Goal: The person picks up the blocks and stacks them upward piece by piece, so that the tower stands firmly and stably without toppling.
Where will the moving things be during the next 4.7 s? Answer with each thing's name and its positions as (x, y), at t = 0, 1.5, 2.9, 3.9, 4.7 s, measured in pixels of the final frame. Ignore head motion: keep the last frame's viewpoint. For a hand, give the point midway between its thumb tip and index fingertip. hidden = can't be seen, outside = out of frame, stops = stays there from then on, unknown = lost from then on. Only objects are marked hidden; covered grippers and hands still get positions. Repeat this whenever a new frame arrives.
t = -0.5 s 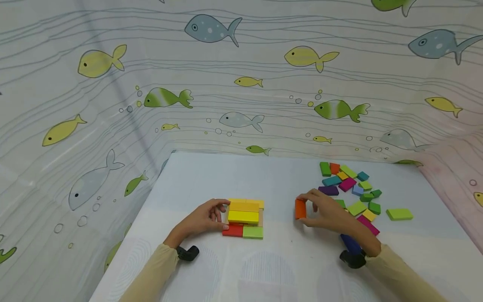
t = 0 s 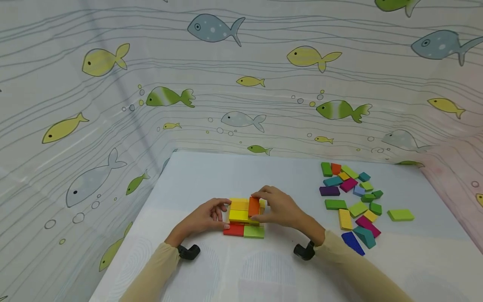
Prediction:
orange rectangular block: (254, 206) (241, 210) stops
pale yellow rectangular block: (345, 219) (345, 219) (332, 208) (259, 206) (250, 210)
right hand: (247, 210) (326, 213) (328, 211) (252, 211) (249, 205)

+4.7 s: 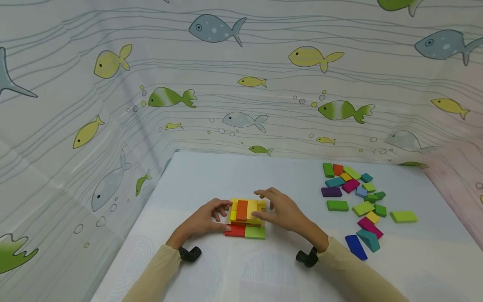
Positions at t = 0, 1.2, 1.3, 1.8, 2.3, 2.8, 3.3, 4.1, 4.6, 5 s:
green rectangular block: (337, 206) (337, 205) (334, 204) (310, 194) (270, 196) (249, 203) stops
purple rectangular block: (331, 192) (331, 192) (331, 192) (331, 192) (331, 192) (331, 192) (331, 192) (331, 192) (342, 190) (342, 194)
right hand: (250, 205) (334, 209) (331, 208) (308, 198) (268, 201) (247, 207) (244, 206) (316, 192) (336, 194) (342, 200)

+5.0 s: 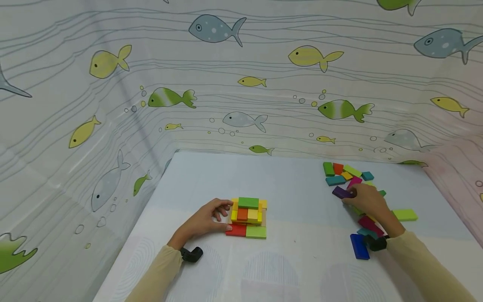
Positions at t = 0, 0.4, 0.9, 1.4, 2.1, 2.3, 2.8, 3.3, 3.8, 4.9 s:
purple rectangular block: (343, 193) (317, 190) (283, 196) (256, 206) (247, 212) stops
teal rectangular block: (335, 180) (335, 180) (335, 180) (335, 180) (335, 180) (335, 180) (335, 180) (335, 180) (336, 180) (305, 180)
right hand: (342, 199) (317, 195) (282, 202) (255, 212) (244, 212) (243, 210) (255, 197) (312, 179) (335, 181) (304, 184)

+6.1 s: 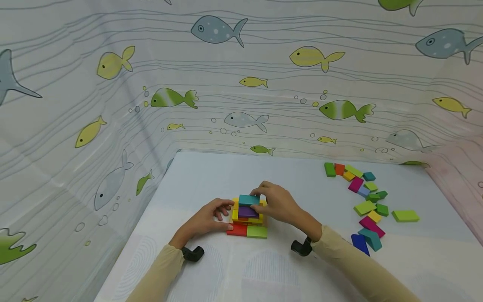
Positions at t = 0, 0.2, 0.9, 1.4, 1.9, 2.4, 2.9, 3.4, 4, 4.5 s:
green rectangular block: (330, 169) (330, 169) (330, 169) (328, 167) (328, 169) (325, 171) (308, 174) (282, 185) (255, 204) (248, 209)
right hand: (247, 204) (247, 203) (308, 171) (322, 171) (329, 173) (326, 176) (309, 179) (284, 191) (257, 210) (250, 214)

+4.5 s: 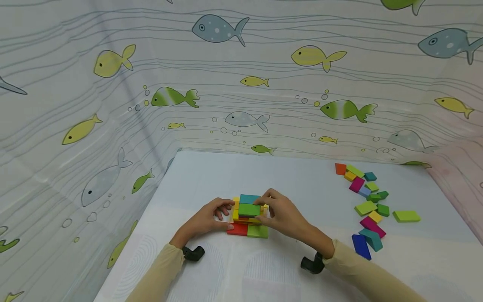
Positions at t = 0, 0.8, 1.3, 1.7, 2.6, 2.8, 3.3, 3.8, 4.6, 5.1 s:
lime green rectangular block: (366, 208) (366, 208) (366, 208) (366, 208) (363, 208) (363, 208) (361, 207) (332, 193) (275, 191) (253, 197)
right hand: (251, 214) (246, 206) (255, 200) (307, 199) (365, 210) (365, 210) (360, 211) (332, 197) (274, 195) (252, 201)

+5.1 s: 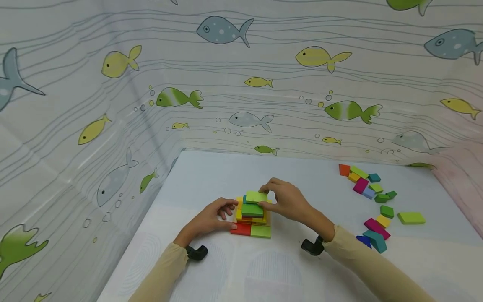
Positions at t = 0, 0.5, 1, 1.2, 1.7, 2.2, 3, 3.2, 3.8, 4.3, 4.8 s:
magenta rectangular block: (377, 229) (377, 229) (377, 229) (375, 228) (373, 225) (377, 228) (372, 218) (359, 212) (312, 203) (276, 205) (255, 207)
right hand: (255, 201) (252, 200) (304, 201) (331, 206) (372, 223) (382, 234) (376, 226) (363, 220) (315, 210) (279, 210) (258, 212)

